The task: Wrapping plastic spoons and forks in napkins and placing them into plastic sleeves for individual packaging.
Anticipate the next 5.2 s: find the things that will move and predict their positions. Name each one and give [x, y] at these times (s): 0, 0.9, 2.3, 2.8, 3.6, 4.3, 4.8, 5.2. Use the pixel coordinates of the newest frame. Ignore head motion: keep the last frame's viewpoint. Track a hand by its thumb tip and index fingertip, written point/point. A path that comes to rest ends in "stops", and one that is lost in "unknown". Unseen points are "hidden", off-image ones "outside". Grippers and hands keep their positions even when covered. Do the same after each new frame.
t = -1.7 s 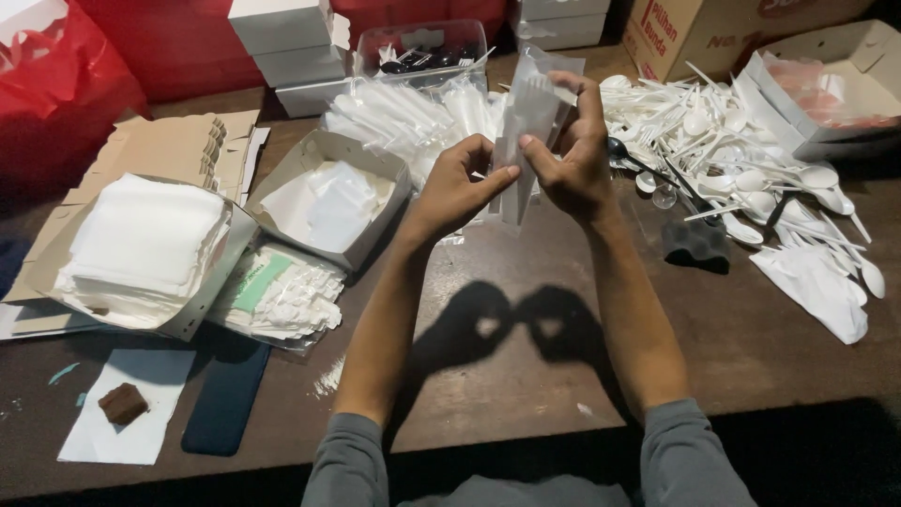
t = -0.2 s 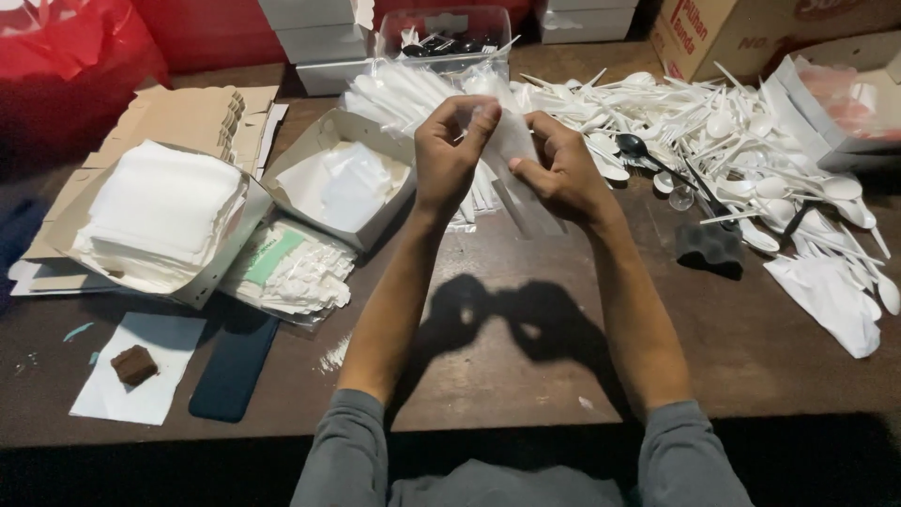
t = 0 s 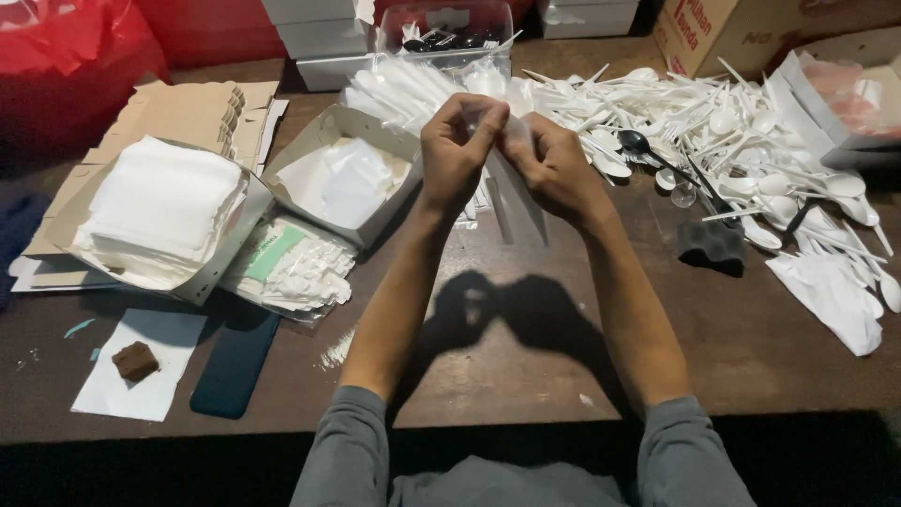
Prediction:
clear sleeve filled with napkin-wrapped cutlery: [508, 163] [490, 125] [533, 272] [538, 276] [545, 264] [533, 264] [517, 261] [511, 266]
left hand: [499, 105]/[495, 106] [470, 96]/[429, 65] [506, 254]/[510, 241] [505, 265]/[511, 258] [490, 276]/[500, 260] [480, 268]/[485, 259] [478, 258]/[468, 251] [479, 254]/[472, 258]
right hand: [502, 144]/[509, 153] [503, 142]/[515, 153] [555, 258]/[554, 238] [556, 272]/[551, 246] [548, 272]/[547, 243] [520, 286]/[526, 248] [530, 271]/[529, 249] [496, 295]/[505, 250]

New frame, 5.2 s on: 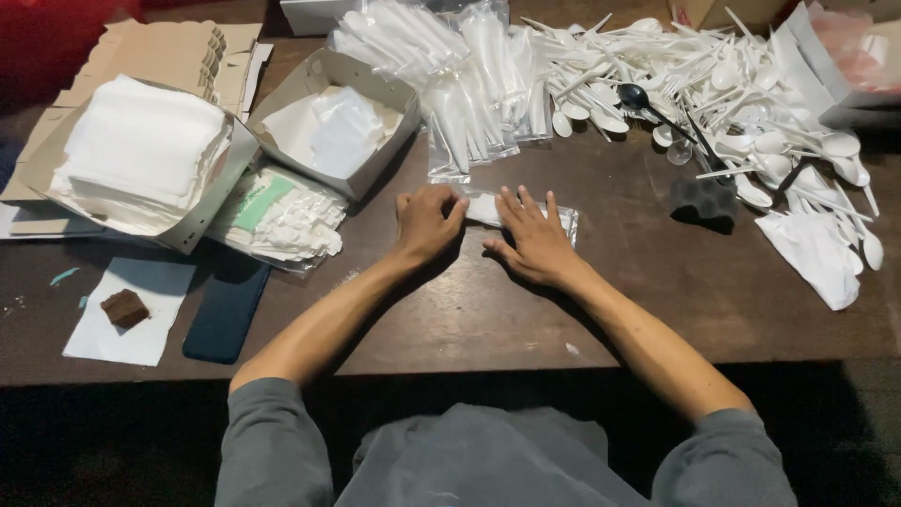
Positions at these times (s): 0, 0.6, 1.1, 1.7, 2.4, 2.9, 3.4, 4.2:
clear sleeve filled with napkin-wrapped cutlery: [501, 213] [503, 213] [483, 198] [487, 153] [477, 42] [471, 49] [484, 58] [484, 58]
left hand: [469, 201]/[461, 206] [474, 187]/[449, 198] [471, 181]/[459, 173] [456, 97]/[449, 105] [460, 145]/[456, 117] [461, 143]/[456, 118] [373, 83]/[379, 73] [307, 146]/[297, 128]
right hand: [485, 244]/[495, 198] [521, 217]/[534, 196] [524, 217]/[523, 195] [514, 176]/[516, 176] [473, 28]/[482, 24] [470, 25]/[472, 19] [411, 87]/[414, 89] [328, 145]/[319, 124]

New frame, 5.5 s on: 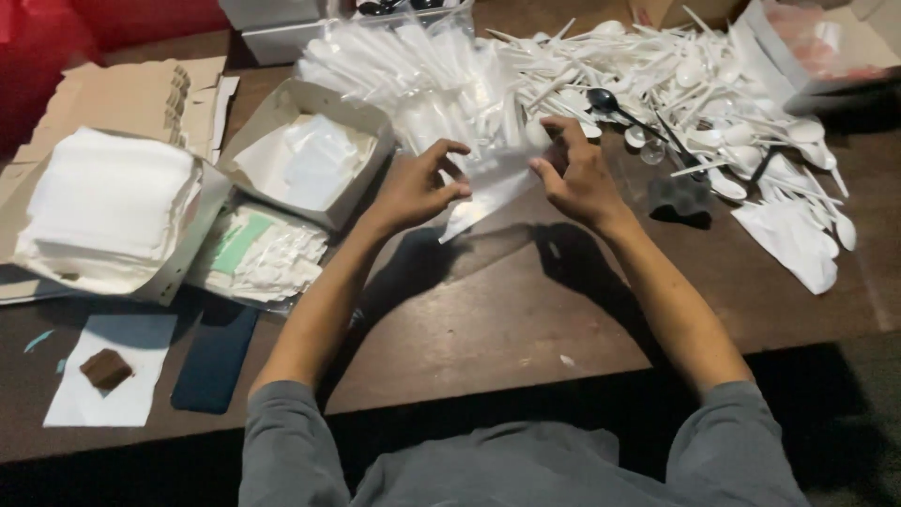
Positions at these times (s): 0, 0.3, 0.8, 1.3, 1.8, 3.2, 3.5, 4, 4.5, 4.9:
empty clear plastic sleeve: [493, 183] [507, 203] [506, 189] [511, 191] [521, 194] stops
white plastic fork: hidden hidden hidden hidden hidden [802, 182] [806, 195] [630, 201] [536, 249] [539, 251]
left hand: [472, 192]/[468, 153] [470, 205]/[470, 184] [507, 222]/[497, 197] [507, 229]/[490, 195] [505, 214]/[493, 208] [794, 179]/[807, 153] [790, 191]/[807, 181] [637, 190]/[635, 184] [536, 252]/[522, 246] [559, 213]/[550, 210]
right hand: [536, 162]/[542, 123] [550, 201]/[563, 172] [516, 209]/[520, 178] [530, 217]/[557, 183] [572, 193]/[593, 167] [863, 179]/[860, 175] [894, 192]/[894, 190] [690, 199]/[694, 205] [582, 244]/[590, 247] [669, 188]/[668, 195]

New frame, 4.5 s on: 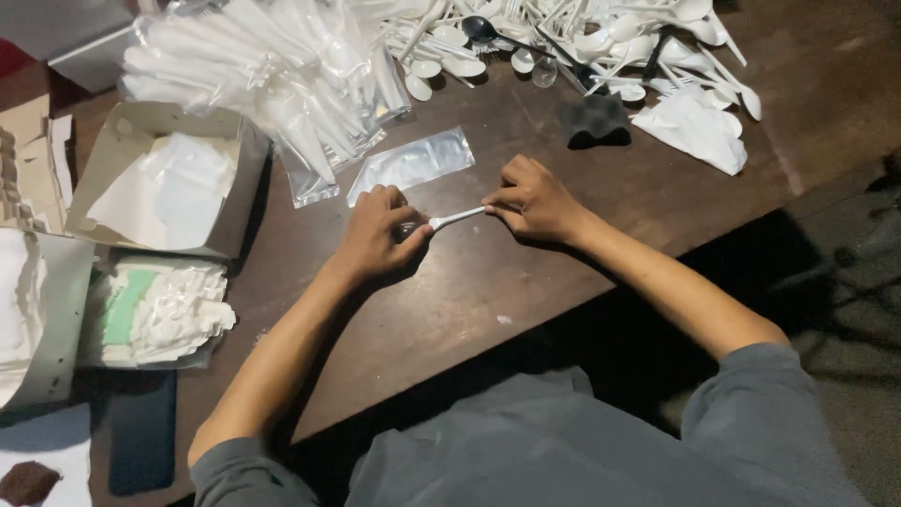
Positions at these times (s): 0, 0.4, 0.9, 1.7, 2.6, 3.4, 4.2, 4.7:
white plastic spoon: hidden hidden [623, 76] [616, 51] [440, 121] [432, 200] [438, 222] [403, 211]
left hand: [433, 231]/[420, 228] [449, 180]/[442, 179] [603, 82]/[593, 67] [605, 72]/[606, 42] [426, 155]/[418, 142] [392, 209]/[385, 188] [411, 228]/[410, 213] [379, 215]/[373, 203]
right hand: [484, 206]/[494, 206] [555, 121]/[556, 128] [648, 72]/[649, 67] [641, 53]/[628, 37] [442, 112]/[448, 77] [427, 203]/[426, 197] [435, 226]/[439, 220] [413, 215]/[405, 210]

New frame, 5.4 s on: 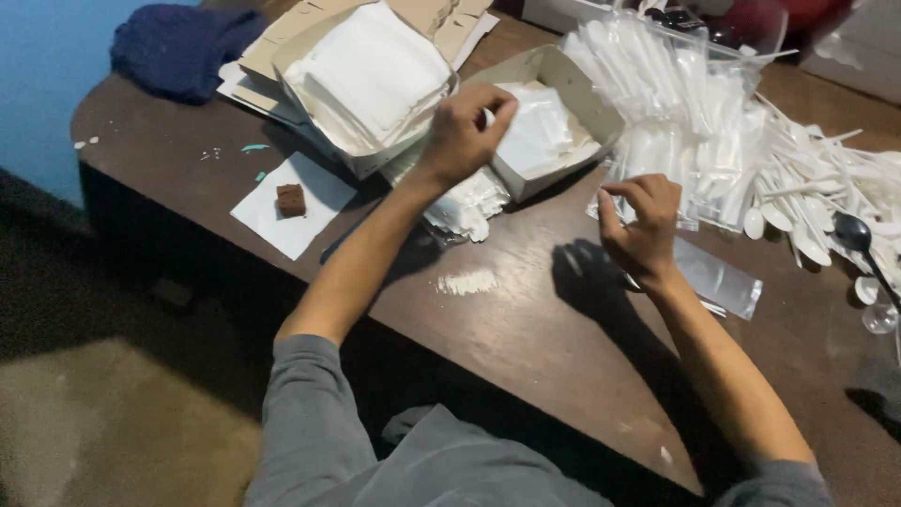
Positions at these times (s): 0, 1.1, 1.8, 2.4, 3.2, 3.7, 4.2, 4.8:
white paper napkin: [374, 70] [374, 58] [394, 80] [395, 86] [398, 88] [413, 82] [494, 103] [698, 262]
left hand: [513, 105]/[514, 112] [386, 105]/[385, 102] [370, 61]/[359, 51] [367, 55]/[369, 50] [352, 90]/[348, 84] [357, 67]/[362, 66] [460, 61]/[456, 26] [677, 228]/[698, 190]
right hand: [603, 193]/[604, 199] [420, 140]/[431, 109] [426, 135]/[449, 77] [427, 120]/[437, 104] [434, 123]/[442, 108] [454, 121]/[463, 106] [534, 101]/[562, 32] [746, 261]/[791, 211]

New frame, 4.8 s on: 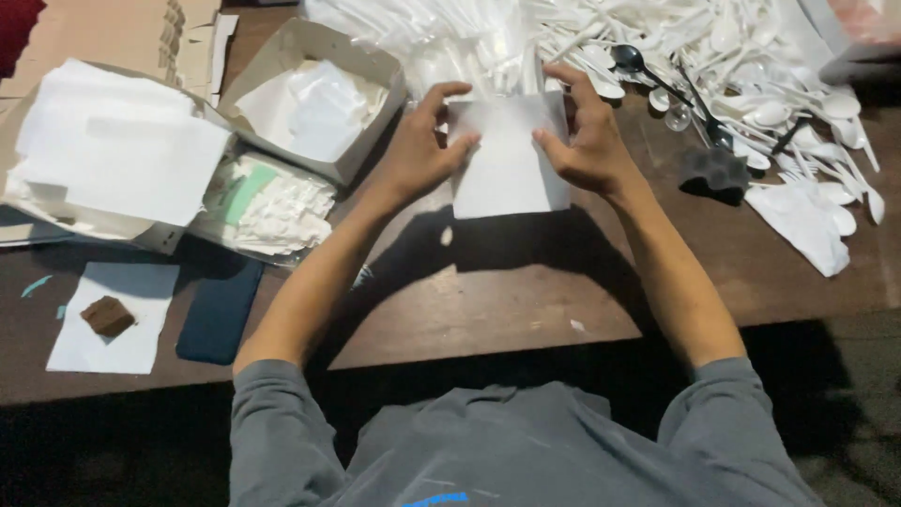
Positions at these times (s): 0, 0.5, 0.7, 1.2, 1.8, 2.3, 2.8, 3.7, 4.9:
white plastic fork: [523, 188] [526, 189] [525, 191] [521, 158] [527, 184] [524, 191] [527, 204] [533, 214] hidden
white plastic spoon: [518, 185] [521, 185] [520, 187] [515, 155] [521, 182] [519, 184] [521, 200] [529, 209] hidden
white paper napkin: [507, 155] [568, 234] [569, 235] [532, 206] [529, 214] [529, 214] [529, 214] [535, 210] [519, 218]
left hand: [474, 135]/[470, 91] [500, 191]/[481, 178] [498, 192]/[482, 179] [488, 158]/[481, 151] [500, 180]/[496, 168] [502, 164]/[485, 132] [511, 180]/[504, 176] [525, 207]/[520, 203] [504, 203]/[514, 187]
right hand: [538, 133]/[542, 71] [580, 196]/[580, 181] [587, 202]/[588, 178] [563, 178]/[572, 155] [540, 193]/[533, 184] [529, 199]/[526, 186] [528, 205]/[536, 205] [562, 192]/[575, 180] [520, 218]/[522, 207]

